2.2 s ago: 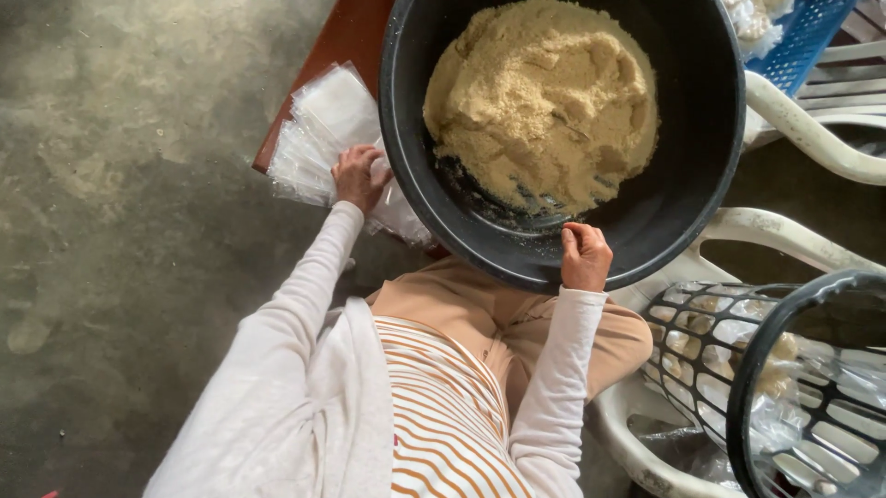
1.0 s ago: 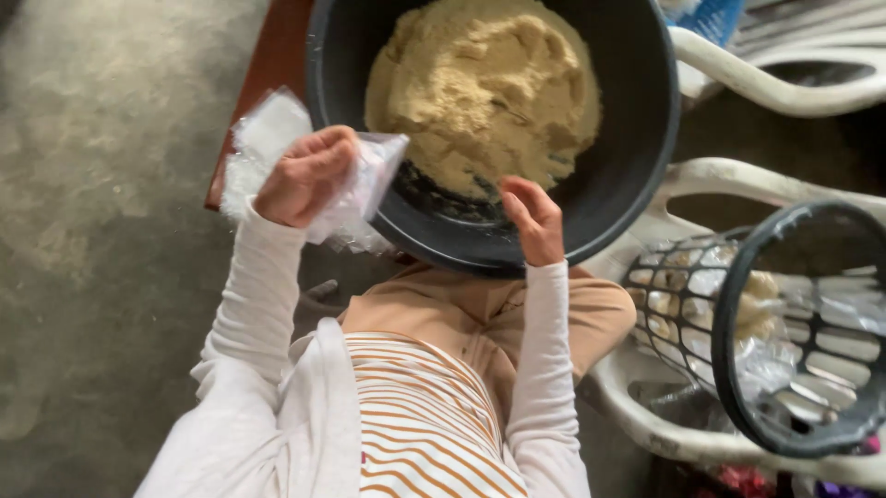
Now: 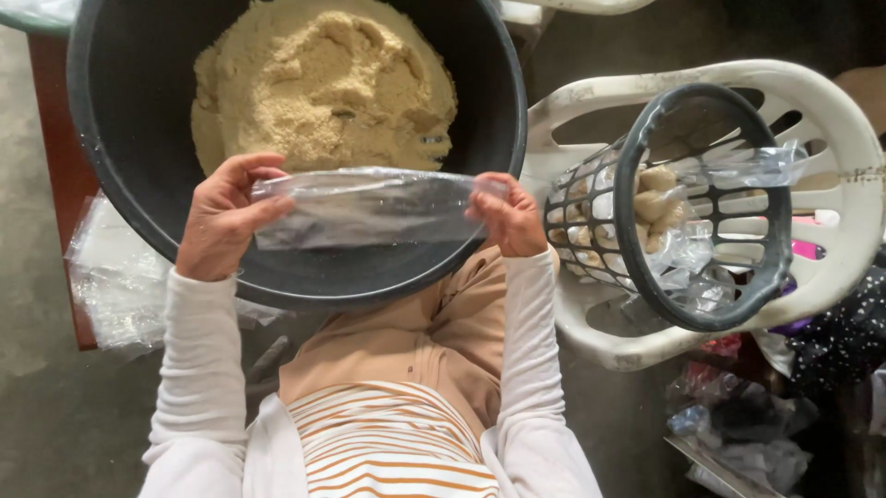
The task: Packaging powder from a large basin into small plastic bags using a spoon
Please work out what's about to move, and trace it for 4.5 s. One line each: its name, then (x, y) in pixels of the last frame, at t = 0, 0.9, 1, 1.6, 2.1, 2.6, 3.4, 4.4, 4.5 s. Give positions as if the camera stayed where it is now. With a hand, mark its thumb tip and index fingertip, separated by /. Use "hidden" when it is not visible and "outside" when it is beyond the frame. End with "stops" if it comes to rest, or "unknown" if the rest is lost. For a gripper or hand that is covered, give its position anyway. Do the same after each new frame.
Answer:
small clear plastic bag: (371, 208) (367, 191) (370, 190) (406, 199) (398, 225) (398, 242) (383, 241) (255, 174) (244, 176)
metal spoon: (343, 113) (343, 113) (343, 113) (343, 113) (343, 113) (343, 113) (343, 113) (344, 110) (351, 97)
left hand: (295, 202)/(279, 157) (271, 188)/(214, 149) (272, 187)/(216, 147) (368, 226)/(341, 190) (394, 244)/(383, 210) (389, 243)/(370, 213) (355, 235)/(372, 238) (225, 185)/(249, 153) (204, 180)/(224, 153)
right hand: (480, 196)/(483, 176) (478, 181)/(484, 174) (487, 180)/(496, 170) (407, 223)/(412, 206) (420, 234)/(424, 222) (413, 232)/(424, 222) (402, 232)/(410, 216) (359, 118)/(354, 103) (373, 102)/(368, 91)

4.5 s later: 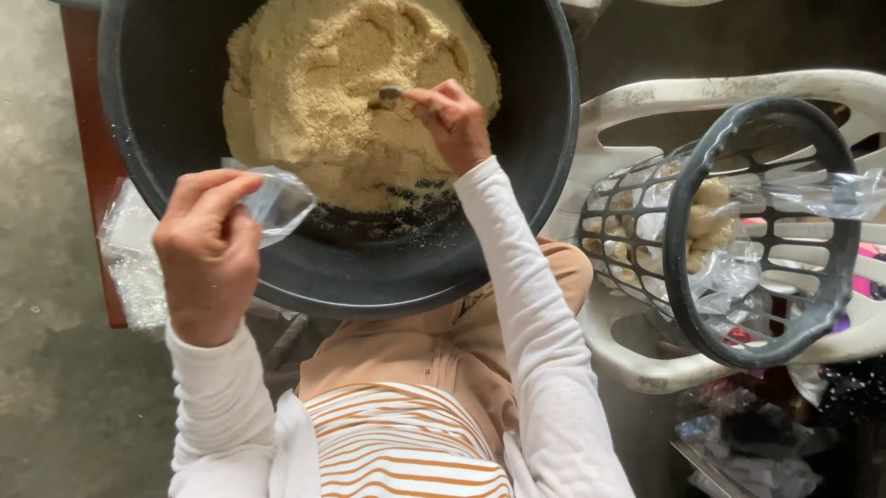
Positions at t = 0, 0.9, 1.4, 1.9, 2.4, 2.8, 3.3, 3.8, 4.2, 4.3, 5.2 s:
small clear plastic bag: (274, 201) (339, 204) (300, 219) (305, 220) (333, 215) (310, 213) (311, 209) (312, 212) (309, 214) (307, 215) (300, 218)
metal spoon: (389, 95) (430, 150) (465, 178) (402, 204) (473, 145) (474, 135) (476, 132) (481, 123) (454, 125) (478, 107) (437, 137)
left hand: (232, 205)/(255, 176) (335, 212)/(346, 188) (372, 212)/(374, 183) (372, 221)/(371, 178) (307, 229)/(313, 182) (280, 237)/(271, 201) (279, 238)/(265, 198) (282, 238)/(268, 200) (277, 240)/(265, 204) stops
right hand: (413, 105)/(408, 93) (460, 137)/(456, 137) (513, 152)/(506, 155) (413, 194)/(409, 199) (502, 119)/(498, 127) (485, 113)/(483, 122) (490, 107)/(488, 115) (497, 105)/(496, 114) (477, 111)/(473, 113) (506, 96)/(500, 96) (447, 128)/(444, 134)

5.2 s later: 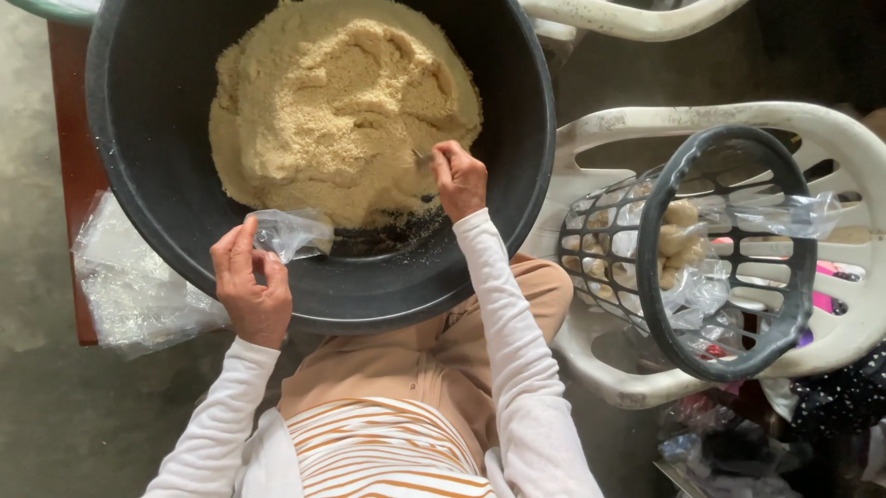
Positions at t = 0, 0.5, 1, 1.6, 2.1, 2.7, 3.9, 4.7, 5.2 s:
small clear plastic bag: (291, 232) (290, 233) (293, 235) (275, 245) (132, 208) (265, 197) (338, 218) (363, 201) (351, 211)
metal spoon: (425, 159) (429, 180) (396, 184) (438, 188) (437, 194) (393, 220) (424, 190) (477, 176) (365, 214)
left hand: (265, 253)/(252, 221) (265, 254)/(252, 220) (269, 255)/(255, 221) (260, 267)/(242, 226) (78, 235)/(62, 183) (255, 225)/(236, 169) (318, 238)/(340, 203) (356, 223)/(363, 187) (345, 226)/(340, 181)
right hand: (435, 150)/(432, 156) (444, 162)/(440, 164) (423, 165)/(420, 163) (463, 174)/(457, 172) (462, 177)/(460, 181) (413, 199)/(411, 199) (435, 169)/(432, 168) (530, 153)/(523, 156) (371, 203)/(368, 209)

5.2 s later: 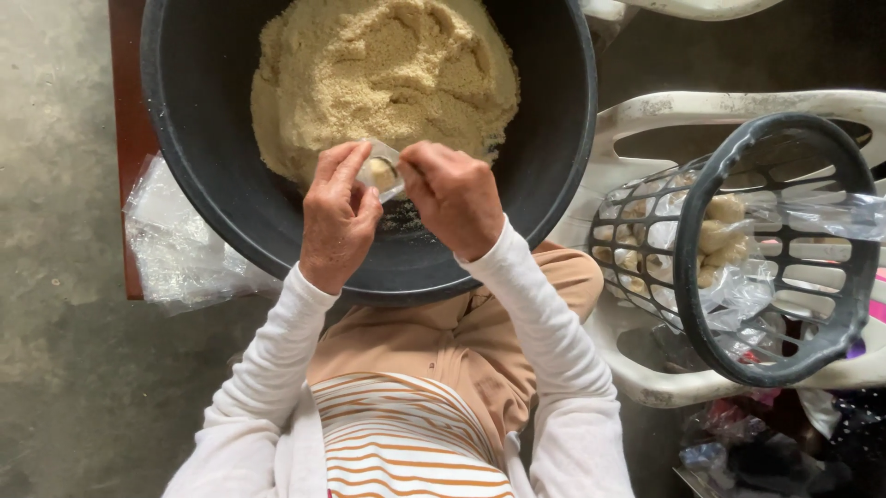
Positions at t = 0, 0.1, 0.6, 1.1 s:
small clear plastic bag: (378, 172) (373, 171) (253, 114) (277, 160)
metal spoon: (392, 172) (384, 177) (477, 166) (492, 138)
left hand: (371, 187)/(369, 140) (358, 189)/(357, 139) (210, 133)/(193, 67) (252, 195)/(242, 152)
right hand: (398, 160)/(395, 167) (397, 170)/(388, 170) (504, 141)/(502, 145) (513, 111)/(508, 115)

